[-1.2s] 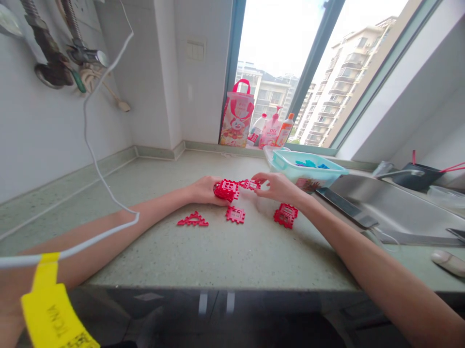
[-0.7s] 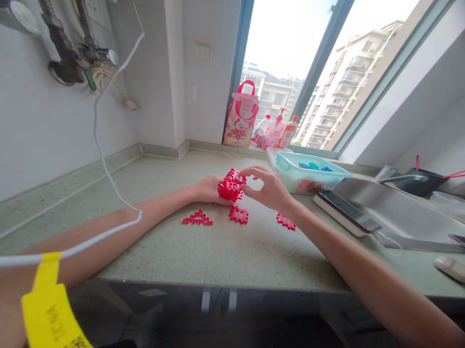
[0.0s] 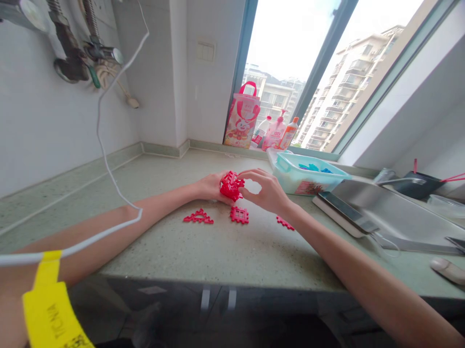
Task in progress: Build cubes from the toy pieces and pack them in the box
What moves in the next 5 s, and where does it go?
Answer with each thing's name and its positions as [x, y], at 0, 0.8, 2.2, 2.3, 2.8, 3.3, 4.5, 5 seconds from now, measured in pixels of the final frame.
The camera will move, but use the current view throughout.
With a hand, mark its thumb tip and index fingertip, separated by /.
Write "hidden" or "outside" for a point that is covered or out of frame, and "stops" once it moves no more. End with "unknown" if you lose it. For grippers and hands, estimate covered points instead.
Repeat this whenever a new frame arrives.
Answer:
red square toy piece: [239, 216] [239, 216] [238, 165] [239, 166] [239, 174] [234, 181] hidden hidden
red triangular toy piece: [198, 217] [198, 217] [198, 217] [198, 217] [198, 217] [198, 217] [237, 169] [239, 178]
red square toy piece: [285, 223] [285, 223] [285, 223] [285, 223] [285, 223] [285, 223] [265, 198] [266, 198]
left hand: [233, 205]/[236, 180] [221, 202]/[229, 183] [239, 170]/[233, 175] [244, 170]/[236, 180] [240, 166]/[224, 184] [227, 184]/[206, 187] [232, 174]/[234, 168] [240, 177]/[236, 172]
right hand: [242, 188]/[237, 182] [245, 215]/[247, 212] [249, 181]/[246, 162] [248, 180]/[242, 168] [246, 180]/[242, 177] [245, 183]/[240, 181] [259, 197]/[260, 193] [265, 190]/[263, 190]

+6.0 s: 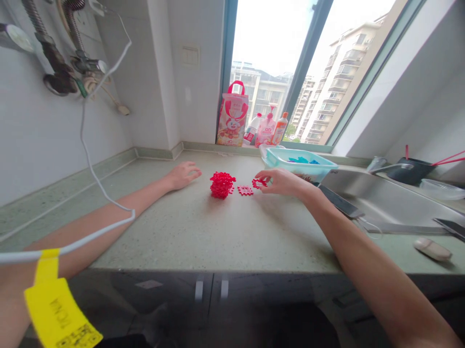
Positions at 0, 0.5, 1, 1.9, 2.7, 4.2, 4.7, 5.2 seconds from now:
red square toy piece: [259, 183] [230, 166] [221, 174] hidden hidden hidden hidden hidden
red square toy piece: [246, 191] [246, 191] [246, 191] [223, 169] hidden hidden hidden hidden
bunch of red toy pieces: [222, 181] [222, 181] [222, 181] [222, 181] [220, 178] [300, 141] [287, 154] [292, 155]
right hand: [262, 188]/[255, 180] [234, 172]/[229, 169] [232, 172]/[228, 168] [228, 172]/[224, 168] [217, 190]/[201, 171] [293, 150]/[295, 149] [280, 155]/[283, 152] [281, 157]/[286, 158]

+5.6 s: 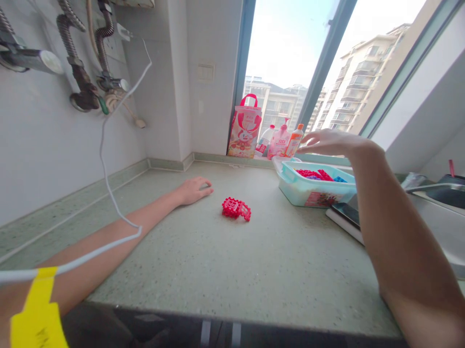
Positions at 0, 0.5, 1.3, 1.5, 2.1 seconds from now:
right hand: [295, 151]/[299, 149] [237, 221]/[223, 190] [238, 210]/[224, 194] [234, 211]/[221, 191] [230, 221]/[221, 206]

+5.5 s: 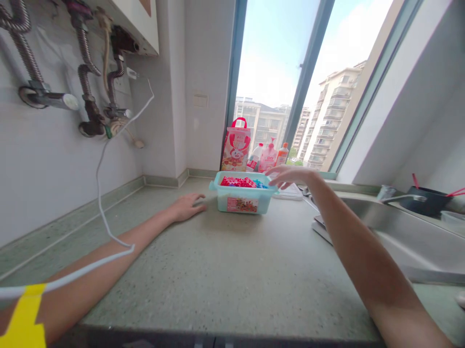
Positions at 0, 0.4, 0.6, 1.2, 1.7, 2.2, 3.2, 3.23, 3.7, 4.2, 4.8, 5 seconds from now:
light blue plastic box: [243, 193] [243, 193] [243, 193] [243, 193] [243, 193] [243, 193] [243, 193] [243, 193] [240, 216] stops
translucent lid with blue handle: [289, 192] [289, 192] [274, 186] [280, 182] [294, 177] [331, 167] [268, 210] [268, 210] [283, 212] [268, 203] stops
left hand: [206, 206]/[205, 199] [199, 206]/[204, 193] [200, 206]/[205, 195] [198, 201]/[203, 196] [196, 183]/[197, 176] [197, 187]/[200, 182] [201, 187]/[211, 177] [201, 188]/[212, 178] [211, 202]/[217, 185] [213, 208]/[215, 189] [208, 202]/[214, 192] [208, 205]/[213, 195]
right hand: [265, 186]/[262, 177] [260, 178]/[261, 173] [274, 187]/[280, 177] [276, 187]/[282, 180] [285, 194]/[293, 178] [268, 201]/[287, 167] [264, 217]/[256, 187] [264, 216]/[256, 187] [281, 191]/[266, 190] [276, 193]/[266, 184] stops

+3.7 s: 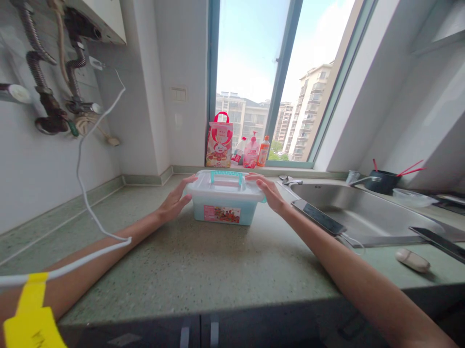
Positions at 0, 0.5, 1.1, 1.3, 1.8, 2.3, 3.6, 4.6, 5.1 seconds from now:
light blue plastic box: [224, 208] [224, 207] [222, 207] [222, 209] [223, 213] [223, 213] [220, 214] [220, 219] [219, 219]
translucent lid with blue handle: [225, 186] [226, 184] [226, 184] [226, 186] [226, 188] [225, 188] [222, 190] [220, 194] [219, 195]
left hand: [192, 195]/[198, 179] [195, 201]/[197, 183] [190, 197]/[196, 186] [191, 199]/[195, 189] [191, 202]/[192, 192] [188, 198]/[192, 191] [182, 202]/[190, 186] [186, 188]/[194, 177] [185, 188]/[194, 179]
right hand: [258, 180]/[245, 180] [256, 183]/[247, 175] [256, 182]/[247, 174] [255, 182]/[246, 175] [255, 183]/[245, 176] [255, 183]/[245, 176] [258, 180]/[248, 176] [251, 187]/[245, 170] [251, 190]/[244, 170]

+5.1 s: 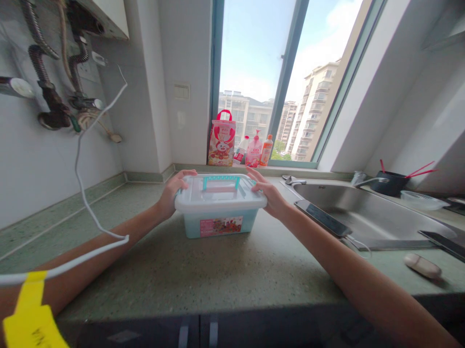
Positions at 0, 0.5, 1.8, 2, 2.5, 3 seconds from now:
light blue plastic box: [220, 218] [219, 220] [219, 221] [218, 221] [217, 221] [229, 206]
translucent lid with blue handle: [220, 192] [220, 193] [220, 194] [219, 194] [217, 193] [228, 183]
left hand: [187, 186]/[196, 177] [187, 185]/[195, 177] [189, 182]/[196, 183] [189, 183]/[197, 184] [188, 182]/[196, 183] [181, 174]/[192, 173]
right hand: [253, 189]/[246, 168] [253, 192]/[245, 165] [252, 190]/[239, 178] [252, 185]/[241, 180] [219, 221]/[212, 203] [234, 200]/[233, 192]

